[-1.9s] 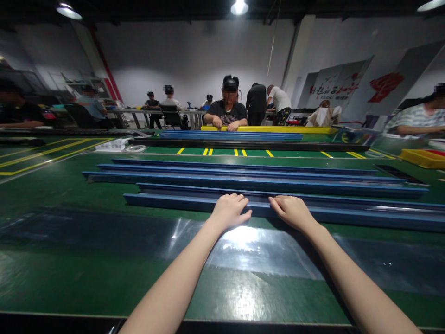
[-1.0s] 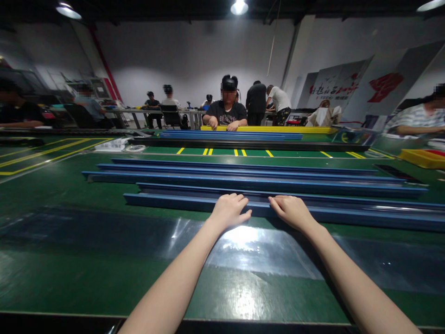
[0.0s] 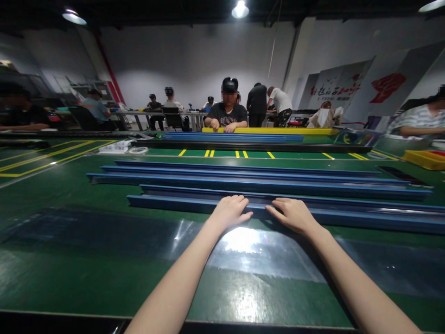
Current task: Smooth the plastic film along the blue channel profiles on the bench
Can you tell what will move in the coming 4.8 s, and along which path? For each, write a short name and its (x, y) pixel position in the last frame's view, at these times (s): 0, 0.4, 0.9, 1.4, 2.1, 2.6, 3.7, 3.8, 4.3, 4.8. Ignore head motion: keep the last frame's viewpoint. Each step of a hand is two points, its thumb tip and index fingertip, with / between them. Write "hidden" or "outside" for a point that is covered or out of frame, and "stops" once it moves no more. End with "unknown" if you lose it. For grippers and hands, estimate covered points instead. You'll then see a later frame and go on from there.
long blue channel profile: (280, 208) (279, 207) (274, 207) (266, 207) (267, 207) (269, 209) (277, 210) stops
left hand: (251, 213)/(245, 209) (249, 213)/(243, 209) (236, 213)/(232, 207) (213, 211)/(208, 205) stops
right hand: (267, 207)/(274, 214) (264, 211)/(271, 214) (266, 210)/(274, 215) (262, 211)/(274, 216) (228, 210)/(236, 213) (242, 212)/(253, 216) (239, 213)/(242, 209) (238, 213)/(241, 209) (239, 212)/(246, 216) (249, 212)/(255, 216)

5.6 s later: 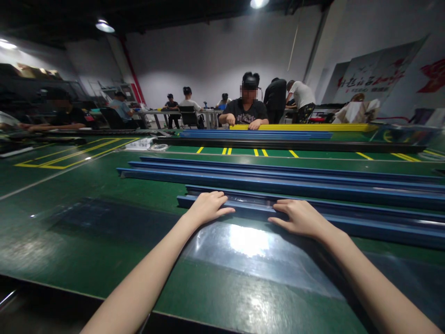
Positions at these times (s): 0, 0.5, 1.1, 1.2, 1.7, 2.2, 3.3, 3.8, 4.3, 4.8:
long blue channel profile: (315, 216) (317, 218) (314, 218) (313, 216) (306, 213) (294, 214) (285, 213) stops
left hand: (234, 210)/(224, 206) (234, 210)/(226, 205) (233, 213)/(227, 207) (232, 213)/(225, 206) (223, 214)/(217, 206) (211, 212)/(207, 203) (208, 209)/(202, 202) (207, 209)/(201, 202) (204, 210)/(198, 202) (205, 201)/(196, 201)
right hand: (271, 218)/(278, 219) (277, 216)/(282, 221) (278, 218)/(280, 221) (273, 218)/(274, 218) (251, 215)/(253, 214) (232, 208)/(238, 211) (229, 211)/(234, 213) (219, 210)/(227, 211) (214, 210)/(221, 210) (220, 211)/(221, 206)

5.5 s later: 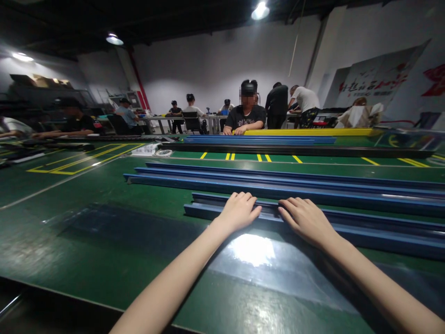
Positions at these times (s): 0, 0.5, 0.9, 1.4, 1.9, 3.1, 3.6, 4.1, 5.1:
long blue channel profile: (318, 224) (327, 228) (316, 220) (297, 216) (282, 215) (277, 210) (273, 205) (276, 202) (274, 192)
left hand: (260, 207)/(256, 202) (268, 205)/(262, 207) (248, 199)/(244, 201) (220, 196)/(220, 194) (262, 201)/(261, 200) (226, 193)/(227, 193) (227, 190)/(226, 188) (225, 188)/(225, 187) (223, 182)/(223, 180)
right hand: (279, 210)/(279, 206) (283, 209)/(281, 207) (302, 208)/(300, 204) (320, 208)/(316, 208) (292, 206)/(290, 208) (320, 203)/(320, 207) (314, 200)/(314, 194) (310, 197)/(308, 193) (303, 193)/(302, 190)

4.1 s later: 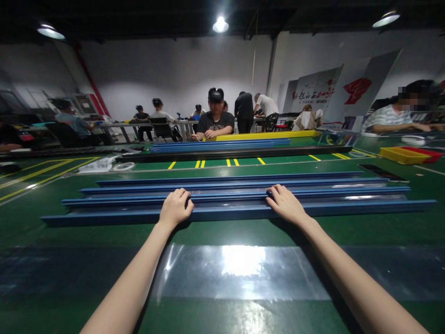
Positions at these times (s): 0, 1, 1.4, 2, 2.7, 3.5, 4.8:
long blue channel profile: (236, 209) (236, 200) (235, 193) stops
long blue channel profile: (236, 180) (236, 180) (236, 180) (236, 180) (236, 180) (236, 179) (238, 196)
left hand: (190, 200)/(191, 199) (188, 193)/(190, 192) (188, 188)/(189, 187) (189, 186)/(190, 187) (204, 174)/(205, 177) (217, 174)/(214, 180) (211, 177)/(208, 189)
right hand: (268, 198)/(267, 193) (263, 194)/(263, 191) (259, 188)/(259, 185) (259, 188)/(258, 184) (256, 175)/(256, 179) (241, 170)/(247, 180) (259, 178)/(264, 192)

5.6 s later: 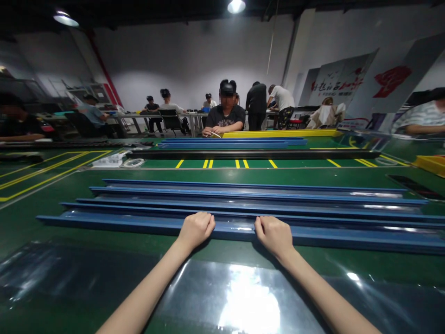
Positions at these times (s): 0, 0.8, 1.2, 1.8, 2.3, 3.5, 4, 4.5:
long blue channel profile: (242, 227) (236, 227) (217, 225) (195, 226) (183, 226) (179, 226) (176, 228) (176, 227)
clear plastic film strip: (242, 225) (236, 226) (217, 224) (195, 225) (183, 225) (179, 224) (176, 226) (176, 225)
left hand: (212, 217)/(208, 226) (251, 218)/(245, 219) (226, 215)/(226, 215) (220, 219)/(221, 212) (241, 218)/(238, 218) (219, 216)/(219, 213) stops
right hand: (258, 218)/(260, 228) (284, 216)/(283, 218) (301, 221)/(298, 217) (292, 221)/(292, 224) (261, 219)/(263, 222) (307, 220)/(306, 226) (305, 222)/(304, 228) (305, 222)/(305, 229)

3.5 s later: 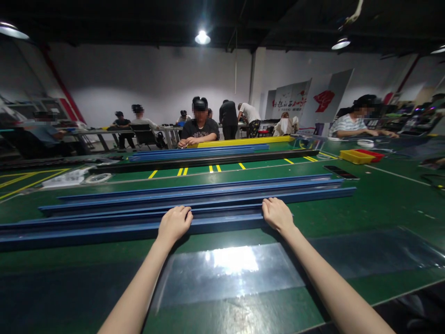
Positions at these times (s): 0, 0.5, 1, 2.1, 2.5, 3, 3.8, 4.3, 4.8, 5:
long blue channel profile: (149, 226) (145, 228) (145, 227) (141, 233) (139, 230) (136, 230) stops
clear plastic film strip: (149, 225) (145, 227) (145, 225) (141, 230) (139, 227) stops
left hand: (189, 212)/(191, 211) (187, 213)/(188, 211) (187, 213)/(188, 211) (215, 220)/(211, 212) (216, 223)/(214, 213) (236, 250)/(226, 243) (236, 248)/(223, 249) (227, 233)/(218, 231) (224, 228)/(220, 226) (225, 231)/(227, 223)
right hand: (264, 204)/(265, 209) (261, 204)/(263, 211) (261, 204)/(263, 211) (255, 209)/(258, 216) (253, 206)/(255, 212) (252, 208)/(253, 209) (252, 209)/(253, 207) (247, 219)/(243, 211) (243, 222)/(245, 223) (254, 210)/(256, 213)

